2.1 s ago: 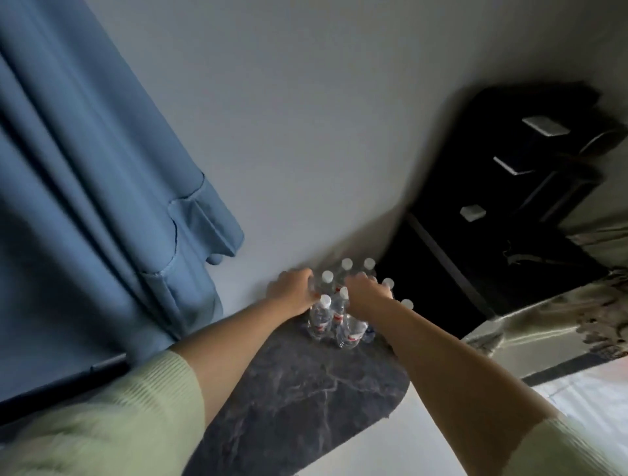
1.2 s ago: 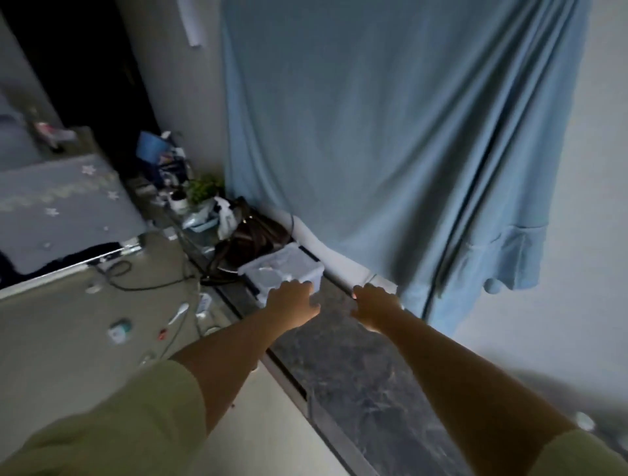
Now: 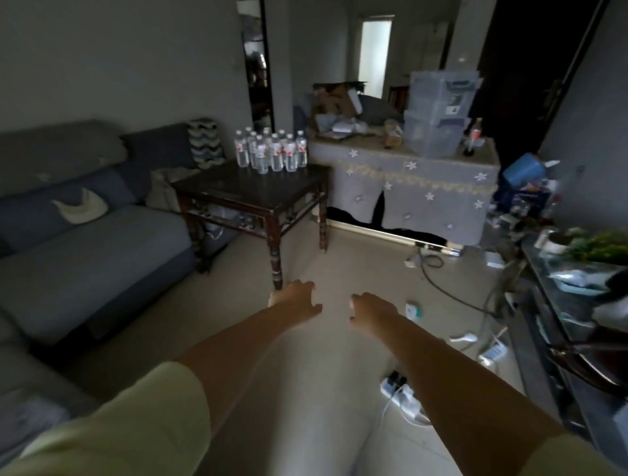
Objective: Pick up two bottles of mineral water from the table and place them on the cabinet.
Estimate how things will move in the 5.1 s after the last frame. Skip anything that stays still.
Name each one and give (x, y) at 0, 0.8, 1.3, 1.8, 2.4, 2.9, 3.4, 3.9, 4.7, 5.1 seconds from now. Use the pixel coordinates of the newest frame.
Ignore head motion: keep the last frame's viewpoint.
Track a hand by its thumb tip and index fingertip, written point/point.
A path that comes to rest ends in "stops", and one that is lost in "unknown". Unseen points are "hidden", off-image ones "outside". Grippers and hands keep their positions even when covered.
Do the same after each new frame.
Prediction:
left hand: (321, 302)/(315, 289) (262, 245)/(254, 238) (224, 204)/(219, 200) (227, 186)/(223, 185) (224, 167)/(220, 166) (213, 158)/(211, 158) (228, 157)/(226, 157) (240, 156)/(233, 153) (239, 157)/(239, 156) (249, 156)/(252, 155)
right hand: (350, 313)/(352, 299) (285, 247)/(287, 242) (251, 209)/(255, 208) (248, 187)/(252, 186) (239, 169)/(242, 169) (230, 162)/(235, 162) (249, 165)/(256, 169) (249, 161)/(265, 160) (251, 161)/(262, 163) (257, 159)/(267, 162)

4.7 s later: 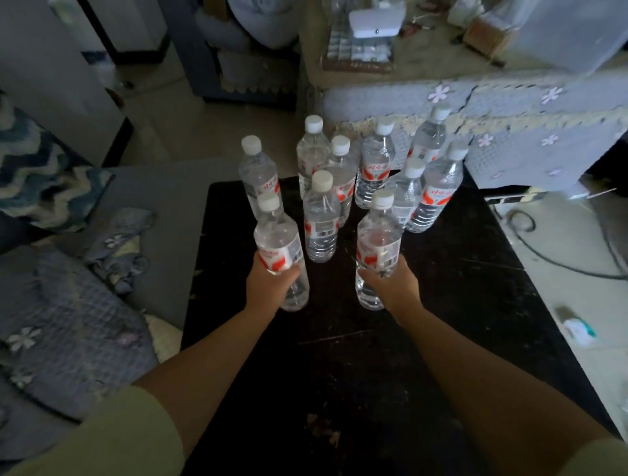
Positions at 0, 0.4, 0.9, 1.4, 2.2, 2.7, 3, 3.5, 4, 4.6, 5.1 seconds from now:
clear water bottle with red label: (281, 253) (366, 262) (610, 349) outside hidden hidden hidden hidden hidden hidden hidden
clear water bottle with red label: (378, 250) (467, 278) outside hidden hidden hidden hidden hidden hidden hidden hidden
left hand: (300, 265)/(280, 249) (385, 282)/(366, 257) outside/(601, 335) unknown
right hand: (359, 270)/(381, 255) (439, 294)/(466, 283) outside unknown

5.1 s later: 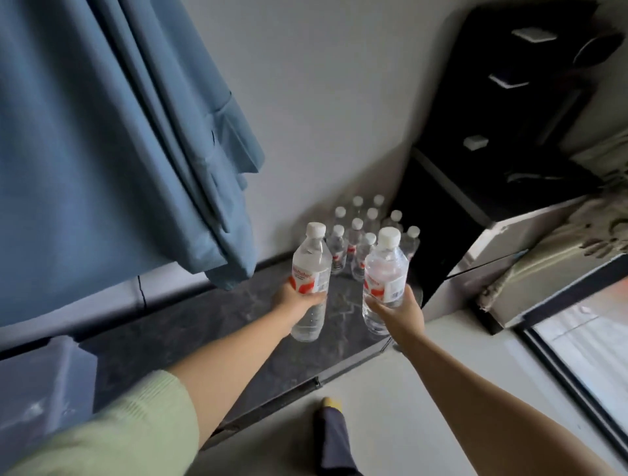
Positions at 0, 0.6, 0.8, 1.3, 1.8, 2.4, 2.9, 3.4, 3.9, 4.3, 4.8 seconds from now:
clear water bottle with red label: (310, 283) (314, 246) (315, 247) (322, 243) (320, 245) (320, 245) (320, 245) hidden hidden hidden hidden
clear water bottle with red label: (385, 281) (353, 258) (351, 263) (350, 267) (347, 265) (347, 265) (347, 265) hidden hidden hidden hidden
left hand: (330, 295)/(312, 285) (325, 249)/(311, 241) (323, 251)/(312, 243) (330, 250)/(320, 238) (324, 255)/(312, 237) (363, 206)/(362, 175) (352, 188)/(336, 166) (234, 257)/(204, 240) outside unknown
right hand: (365, 300)/(385, 286) (339, 269)/(354, 265) (337, 270)/(353, 270) (338, 270)/(362, 270) (334, 270)/(367, 265) (380, 223)/(390, 203) (366, 195)/(370, 186) (260, 243)/(256, 229) outside/(85, 454) outside unknown

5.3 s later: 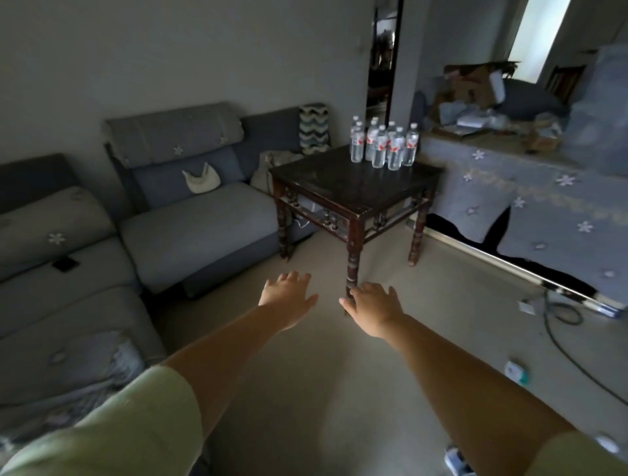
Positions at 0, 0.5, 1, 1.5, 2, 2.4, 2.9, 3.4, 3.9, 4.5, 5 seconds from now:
left hand: (317, 292)/(307, 273) (296, 219)/(291, 212) (290, 180)/(287, 177) (289, 158)/(287, 158) (292, 145)/(291, 144) (321, 142)/(322, 141) (346, 142)/(346, 143) (359, 149)/(360, 146) (359, 151)/(358, 144) (354, 153)/(353, 150) (352, 151)/(354, 148)
right hand: (343, 297)/(354, 295) (325, 226)/(337, 230) (306, 186)/(316, 190) (303, 163)/(312, 168) (303, 149)/(311, 155) (332, 145)/(340, 151) (358, 145)/(365, 151) (371, 151)/(386, 152) (369, 152)/(383, 151) (365, 154)/(379, 150) (360, 153)/(376, 151)

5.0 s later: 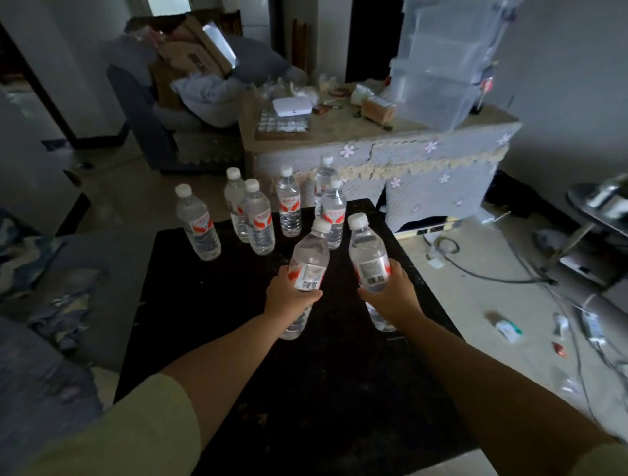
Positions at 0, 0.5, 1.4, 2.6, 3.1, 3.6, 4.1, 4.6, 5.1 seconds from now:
clear water bottle with red label: (305, 278) (374, 310) outside hidden hidden hidden hidden hidden hidden
clear water bottle with red label: (373, 271) (481, 338) hidden hidden hidden hidden hidden hidden hidden
left hand: (321, 293)/(295, 274) (391, 334)/(364, 297) outside unknown
right hand: (358, 291)/(382, 262) (450, 349)/(491, 332) unknown

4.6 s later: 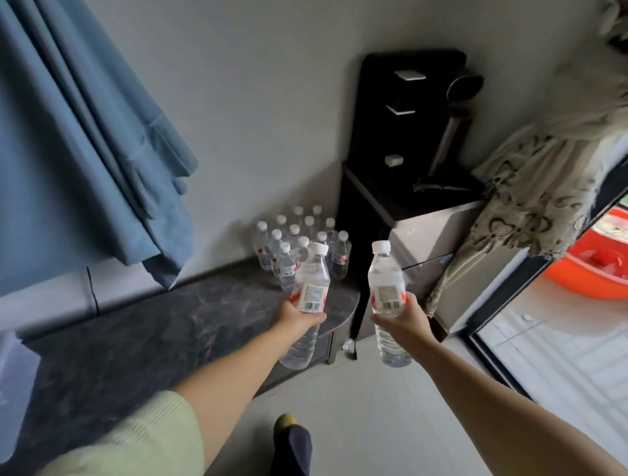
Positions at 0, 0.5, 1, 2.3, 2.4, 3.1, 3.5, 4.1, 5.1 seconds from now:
clear water bottle with red label: (307, 304) (298, 246) (270, 267) (268, 264) (268, 264) (268, 264) (268, 264) hidden hidden
clear water bottle with red label: (389, 302) (353, 243) (312, 263) (303, 276) (303, 276) (303, 276) (303, 276) hidden hidden
left hand: (327, 315)/(306, 303) (311, 255)/(295, 244) (282, 273)/(270, 268) (276, 251)/(252, 236) (276, 235)/(253, 219) (282, 135)/(274, 120) (237, 131)/(221, 117) (18, 339)/outside unknown
right hand: (371, 317)/(391, 300) (339, 255)/(355, 244) (302, 276)/(315, 265) (303, 274)/(326, 255) (302, 257)/(324, 240) (298, 135)/(309, 131) (258, 132)/(264, 124) (43, 294)/(30, 275) unknown

